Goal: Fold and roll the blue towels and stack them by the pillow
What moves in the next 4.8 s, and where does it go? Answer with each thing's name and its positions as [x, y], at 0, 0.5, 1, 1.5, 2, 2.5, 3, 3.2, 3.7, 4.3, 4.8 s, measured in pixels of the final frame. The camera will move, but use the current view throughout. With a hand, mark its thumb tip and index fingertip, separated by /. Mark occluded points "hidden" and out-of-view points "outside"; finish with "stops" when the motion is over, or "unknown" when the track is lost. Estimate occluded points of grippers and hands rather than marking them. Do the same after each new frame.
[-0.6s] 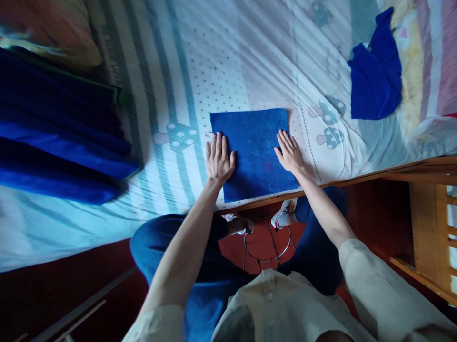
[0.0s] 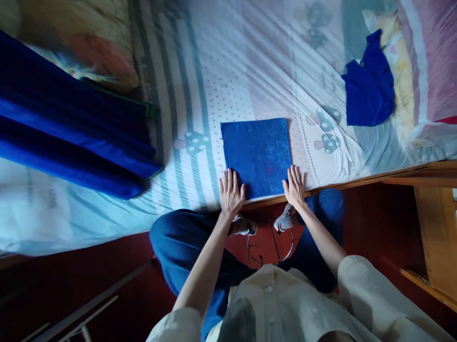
left hand: [244, 182]/[235, 168] [245, 131]/[233, 121] [247, 177]/[239, 164] [239, 199]/[235, 188] unknown
right hand: [284, 178]/[287, 164] [262, 134]/[265, 120] [277, 162]/[276, 149] [296, 197]/[294, 186] [298, 192]/[300, 190] [293, 189]/[294, 187] [293, 189]/[293, 186] [293, 190]/[292, 187] [294, 192]/[292, 191] [292, 178]/[291, 176] [293, 175]/[292, 178]

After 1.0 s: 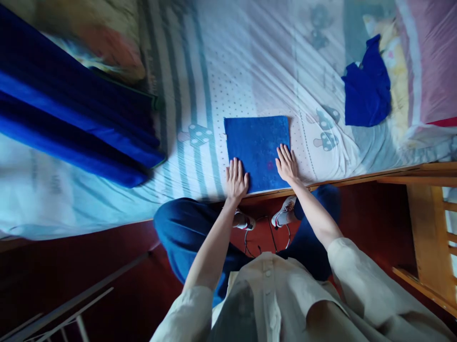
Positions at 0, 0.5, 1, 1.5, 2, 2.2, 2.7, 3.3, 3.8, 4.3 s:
left hand: [248, 173]/[241, 160] [239, 194]/[236, 183] unknown
right hand: [277, 159]/[277, 147] [294, 193]/[293, 183] [297, 189]/[298, 187] [292, 186]/[293, 184] [292, 185]/[292, 183] [292, 187]/[291, 184] [292, 189]/[291, 187] [291, 175]/[290, 173] [292, 173]/[291, 175] [290, 175]/[290, 181]

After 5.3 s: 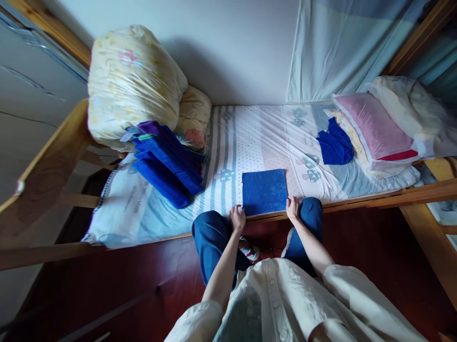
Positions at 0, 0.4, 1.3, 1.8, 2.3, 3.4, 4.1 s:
left hand: [243, 208]/[243, 205] [250, 216]/[253, 206] [244, 215]/[250, 208] [244, 205]/[244, 204] [242, 207]/[243, 207] [242, 207]/[243, 208] [249, 215]/[252, 205]
right hand: [287, 200]/[285, 197] [282, 210]/[278, 202] [288, 207]/[282, 204] [286, 199]/[285, 197] [286, 201]/[286, 200] [286, 201]/[286, 202] [283, 210]/[278, 203]

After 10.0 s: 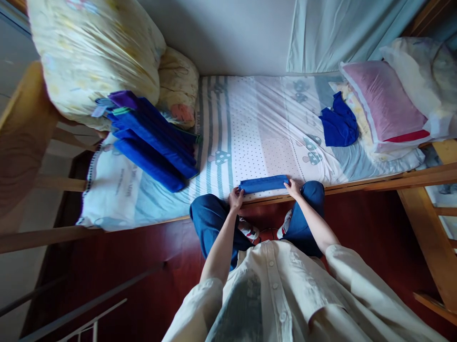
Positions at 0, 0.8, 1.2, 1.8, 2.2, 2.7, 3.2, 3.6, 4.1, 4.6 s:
small blue square towel: [264, 184] [265, 188] [264, 188] [265, 188] [265, 188] [266, 185] [263, 186] [229, 183] [183, 163] [178, 164]
left hand: [242, 189]/[240, 186] [240, 188]/[240, 189] [240, 188]/[240, 190] [237, 193]/[238, 194] [240, 192]/[237, 193] [244, 185]/[240, 185] [251, 184]/[249, 174] [224, 179]/[219, 166] [205, 175]/[197, 171] [200, 176]/[188, 173]
right hand: [285, 183]/[286, 182] [285, 182]/[287, 185] [285, 182]/[287, 185] [287, 182]/[288, 184] [289, 189]/[288, 186] [280, 201]/[282, 189] [249, 192]/[242, 174] [213, 177]/[221, 172] [141, 159]/[161, 151] [154, 168]/[164, 157]

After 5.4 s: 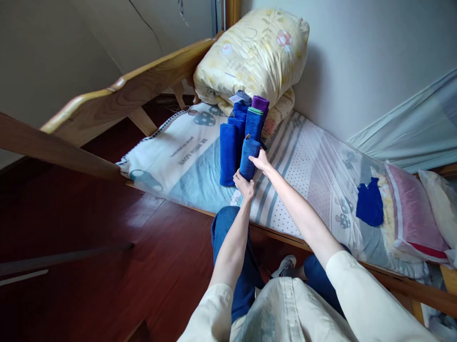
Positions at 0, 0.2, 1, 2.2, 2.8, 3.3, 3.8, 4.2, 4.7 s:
bright royal blue towel: [370, 203] [370, 203] [370, 203] [370, 203] [367, 234] [383, 256] [368, 264] [377, 292] [361, 324]
left hand: [250, 180]/[239, 169] [252, 179]/[239, 166] [280, 222]/[285, 212] [274, 225]/[282, 209] [283, 228]/[287, 212] [301, 271]/[301, 253] [337, 298]/[343, 294] [354, 317]/[342, 307] [313, 288]/[310, 286]

